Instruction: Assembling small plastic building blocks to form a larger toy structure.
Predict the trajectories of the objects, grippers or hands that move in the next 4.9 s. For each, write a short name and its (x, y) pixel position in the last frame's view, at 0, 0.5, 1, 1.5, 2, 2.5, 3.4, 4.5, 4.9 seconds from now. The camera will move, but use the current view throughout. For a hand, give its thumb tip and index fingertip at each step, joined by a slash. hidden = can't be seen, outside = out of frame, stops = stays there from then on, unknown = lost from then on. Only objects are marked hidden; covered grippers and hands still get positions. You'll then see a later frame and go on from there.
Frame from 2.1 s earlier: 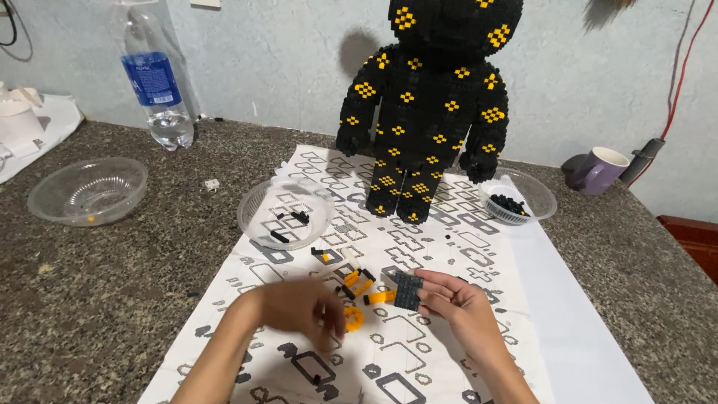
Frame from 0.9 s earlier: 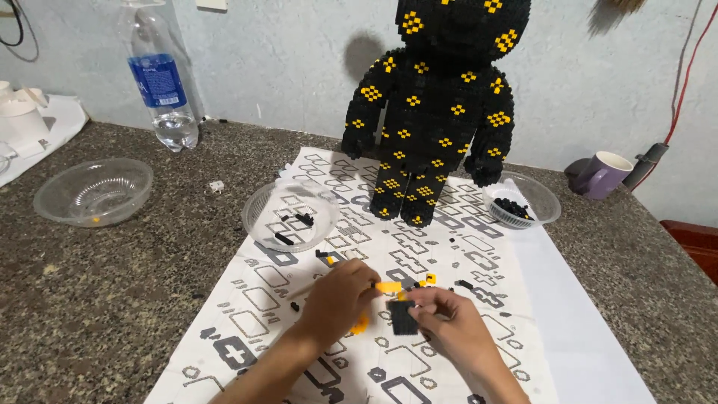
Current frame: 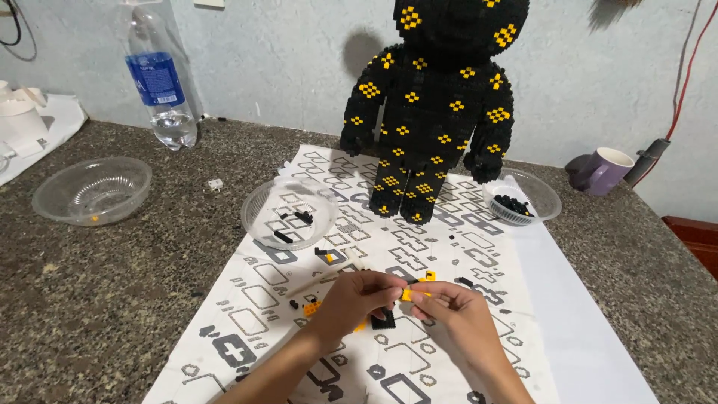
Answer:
black square block assembly: (383, 320) (383, 320) (383, 320) (390, 312) (413, 293) (419, 289) (411, 291) stops
long yellow block strip: (412, 295) (406, 295) (425, 281) (412, 265) stops
left hand: (399, 290)/(404, 288) (397, 290)/(408, 289) (361, 252)/(368, 245) (364, 250)/(369, 250) (376, 262)/(383, 260) (369, 262)/(377, 254) (402, 290)/(402, 283) stops
right hand: (412, 296)/(406, 291) (412, 297)/(407, 291) (418, 286)/(420, 275) (377, 325)/(381, 297) (415, 293)/(411, 267) (424, 284)/(428, 273) (418, 285)/(417, 269) (414, 290)/(416, 272) (414, 291)/(416, 273)

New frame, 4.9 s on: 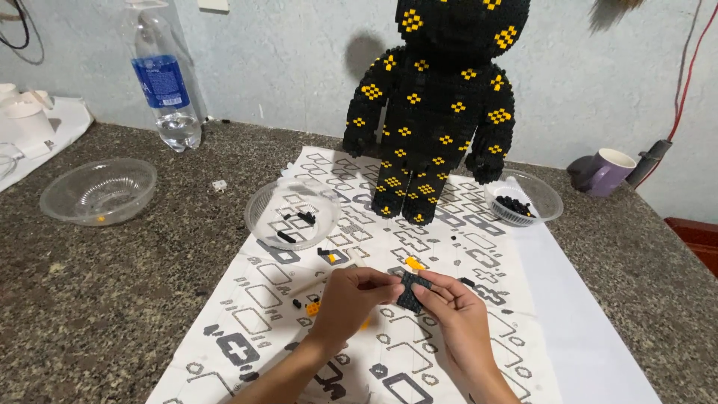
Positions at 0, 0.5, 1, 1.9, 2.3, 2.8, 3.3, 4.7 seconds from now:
black square block assembly: (413, 292) (413, 291) (413, 292) (412, 297) (408, 315) stops
small white plastic hammer: (316, 283) (316, 283) (316, 283) (316, 283) (360, 264) (387, 281) (388, 299) (391, 301)
left hand: (401, 288)/(400, 283) (402, 288)/(402, 280) (401, 289)/(405, 274) (399, 292)/(400, 282) (360, 265)/(354, 257) (384, 281)/(389, 286) (385, 296)/(385, 305) (391, 305)/(378, 320)
right hand: (416, 290)/(418, 273) (417, 290)/(420, 273) (418, 291)/(420, 274) (416, 292)/(416, 276) (405, 308)/(401, 294) (402, 330)/(399, 297) stops

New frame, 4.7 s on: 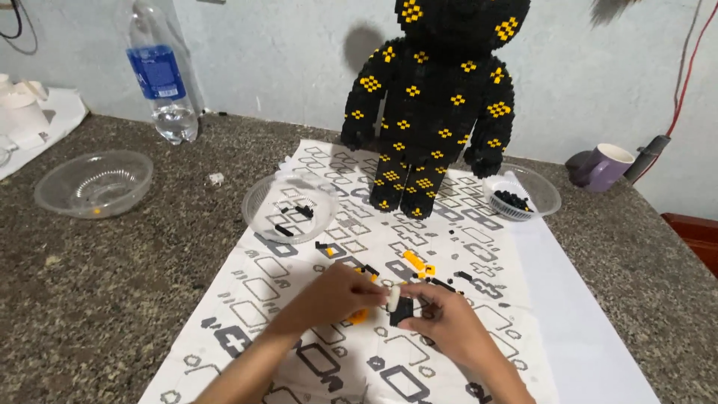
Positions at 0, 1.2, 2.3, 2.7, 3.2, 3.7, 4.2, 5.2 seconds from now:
black square block assembly: (402, 311) (402, 305) (401, 316) (401, 316) (401, 316) (401, 316) (401, 306) (412, 293)
small white plastic hammer: (388, 296) (366, 262) hidden hidden hidden hidden hidden (313, 279)
two-pronged yellow and black block piece: (366, 273) (366, 273) (396, 294) (399, 294) (397, 297) (369, 284) (369, 284) hidden
left hand: (388, 300)/(375, 315) (362, 268)/(375, 259) (397, 273)/(403, 273) (401, 277)/(405, 272) (400, 278)/(403, 276) (377, 253)/(384, 253) (367, 253)/(381, 248) (398, 283)/(405, 274)
right hand: (398, 326)/(397, 290) (400, 325)/(395, 285) (413, 284)/(399, 281) (416, 284)/(401, 283) (410, 289)/(403, 288) (406, 297)/(402, 266) (393, 321)/(396, 283) (420, 280)/(414, 271)

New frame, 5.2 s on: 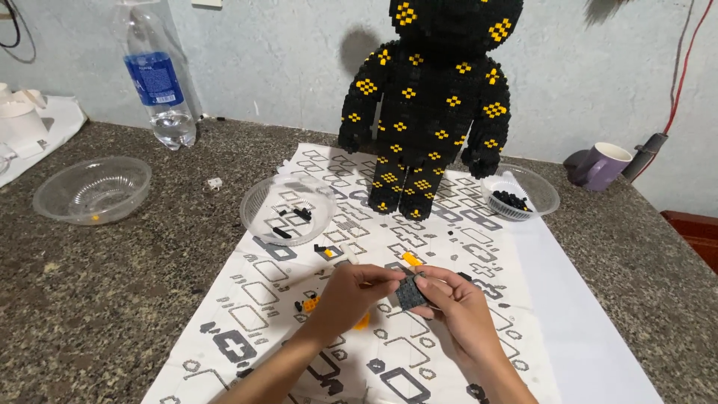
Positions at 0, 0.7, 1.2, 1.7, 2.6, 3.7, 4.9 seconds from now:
black square block assembly: (411, 293) (408, 290) (407, 291) (406, 291) (403, 296) (399, 305) (399, 309)
small white plastic hammer: (314, 281) (314, 281) (314, 281) (314, 281) (314, 281) (386, 292) (394, 290)
left hand: (397, 284)/(404, 274) (398, 281)/(402, 275) (397, 282)/(401, 276) (396, 282)/(401, 279) (395, 289)/(399, 285) (379, 293)/(381, 302) (390, 294)/(391, 298)
right hand: (418, 280)/(413, 271) (416, 285)/(412, 272) (414, 287)/(410, 275) (413, 284)/(409, 276) (407, 289)/(405, 276) (395, 322)/(396, 279) (395, 324)/(396, 279)

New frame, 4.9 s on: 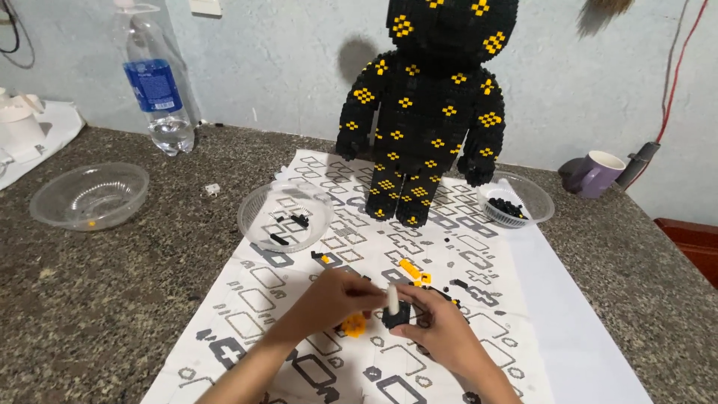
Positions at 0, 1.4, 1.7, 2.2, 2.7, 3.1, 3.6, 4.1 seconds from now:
black square block assembly: (396, 316) (405, 306) (411, 301) (412, 296) (409, 294) (405, 295) stops
small white plastic hammer: (390, 299) (337, 265) hidden hidden hidden (301, 290) stops
left hand: (387, 302)/(388, 306) (327, 272)/(342, 258) (331, 302)/(338, 302) (350, 289)/(347, 295) (378, 283)/(380, 281) (389, 289)/(392, 282) stops
right hand: (392, 332)/(393, 286) (395, 324)/(397, 283) (404, 314)/(403, 281) (415, 293)/(414, 282) (416, 292)/(419, 280) (410, 293)/(412, 281) stops

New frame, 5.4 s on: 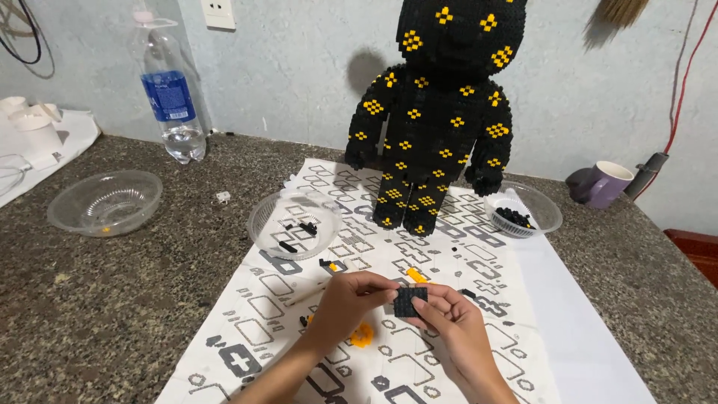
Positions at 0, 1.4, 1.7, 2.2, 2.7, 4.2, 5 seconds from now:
black square block assembly: (411, 302) (401, 328) (403, 324) (401, 325) (405, 317) (411, 297) (425, 296)
small white plastic hammer: (310, 297) (347, 274) (388, 306) (395, 303) (358, 264) hidden hidden
left hand: (395, 294)/(398, 287) (331, 273)/(343, 279) (384, 310)/(383, 316) (391, 306)/(397, 307) (337, 273)/(353, 260) (385, 293)/(390, 289) (361, 308)/(368, 289)
right hand: (416, 300)/(415, 290) (404, 321)/(404, 303) (395, 341)/(400, 299) (397, 340)/(398, 298) (407, 334)/(401, 287) (424, 306)/(422, 281) (433, 302)/(428, 282)

